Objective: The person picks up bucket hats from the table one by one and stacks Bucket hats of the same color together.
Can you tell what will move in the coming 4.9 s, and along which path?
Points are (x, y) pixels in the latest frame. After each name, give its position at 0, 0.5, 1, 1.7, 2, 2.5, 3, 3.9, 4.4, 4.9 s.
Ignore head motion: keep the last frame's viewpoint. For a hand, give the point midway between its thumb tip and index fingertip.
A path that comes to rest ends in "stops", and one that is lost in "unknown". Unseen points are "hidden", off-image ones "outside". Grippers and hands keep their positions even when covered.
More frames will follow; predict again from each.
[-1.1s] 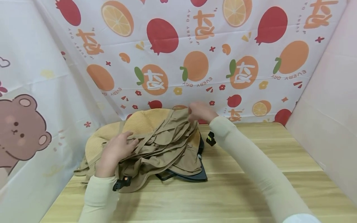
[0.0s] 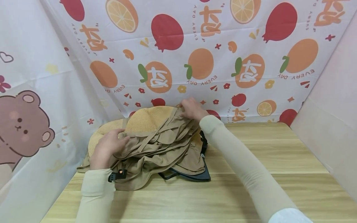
khaki bucket hat with straw crown: (158, 125) (158, 125) (159, 122) (159, 123) (161, 123) (164, 123) (179, 122) (214, 127) (234, 130) (248, 131)
left hand: (117, 133) (111, 131) (116, 131) (121, 143) (120, 141) (120, 129) (136, 125) (169, 127) (185, 128) (197, 132)
right hand: (170, 111) (171, 111) (169, 108) (169, 108) (173, 108) (180, 106) (199, 105) (239, 115) (257, 119) (267, 122)

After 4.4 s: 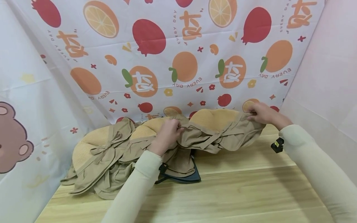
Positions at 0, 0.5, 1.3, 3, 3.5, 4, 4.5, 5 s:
khaki bucket hat with straw crown: (220, 129) (236, 130) (245, 132) (248, 136) (248, 136) (247, 141) stops
left hand: (172, 131) (184, 134) (200, 128) (197, 141) (197, 142) (200, 135) (192, 134) (153, 130)
right hand: (241, 118) (251, 120) (266, 124) unknown

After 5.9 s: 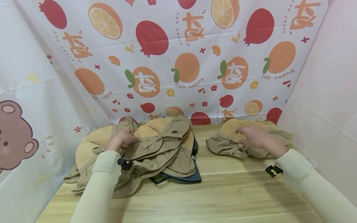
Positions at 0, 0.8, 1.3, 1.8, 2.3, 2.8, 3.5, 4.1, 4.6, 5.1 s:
khaki bucket hat with straw crown: (158, 136) (157, 129) (169, 122) (186, 126) (195, 127) (201, 125) (227, 122) (245, 126) (248, 128) (249, 127)
left hand: (126, 139) (128, 128) (136, 120) (148, 123) (157, 126) (166, 122) (177, 121) (200, 125) (204, 128) (206, 128)
right hand: (227, 138) (230, 138) (224, 134) (217, 128) (216, 127) (226, 120) (249, 116) (262, 118) (266, 120) (269, 118)

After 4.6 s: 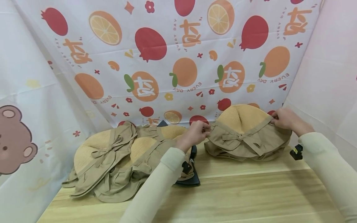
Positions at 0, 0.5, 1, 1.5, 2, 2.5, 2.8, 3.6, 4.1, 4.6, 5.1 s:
khaki bucket hat with straw crown: (245, 130) (246, 129) (247, 133) (245, 138) stops
left hand: (202, 130) (204, 130) (205, 134) (204, 140) (204, 143) (205, 144) (205, 145) (204, 146) (205, 146) (200, 144) (177, 141)
right hand: (263, 122) (265, 121) (266, 126) (262, 129) unknown

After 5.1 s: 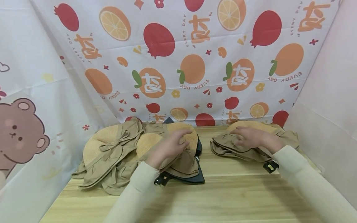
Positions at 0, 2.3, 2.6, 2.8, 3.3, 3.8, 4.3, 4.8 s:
khaki bucket hat with straw crown and bow: (110, 148) (109, 148) (108, 147) (108, 142) (111, 131) (129, 124) (152, 130) (167, 138)
left hand: (183, 138) (80, 160) (76, 155) (75, 149) (79, 136) (94, 128) (115, 131) (127, 137)
right hand: (222, 139) (197, 164) (197, 163) (198, 163) (199, 161) (200, 154) (198, 135) (202, 126)

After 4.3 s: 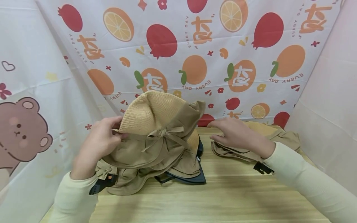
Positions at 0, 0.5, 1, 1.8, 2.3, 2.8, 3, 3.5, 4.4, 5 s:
khaki bucket hat with straw crown and bow: (154, 130) (169, 137) (179, 142) (184, 132) (199, 126) (213, 132) (219, 130) (234, 125) (253, 124) (256, 134)
left hand: (118, 130) (130, 137) (133, 141) (146, 133) (149, 134) (164, 129) (171, 126) (187, 121) (206, 122) (211, 129)
right hand: (200, 135) (204, 126) (211, 145) (214, 127) (228, 124) (245, 125) (248, 123) (256, 114) (276, 110) (277, 119)

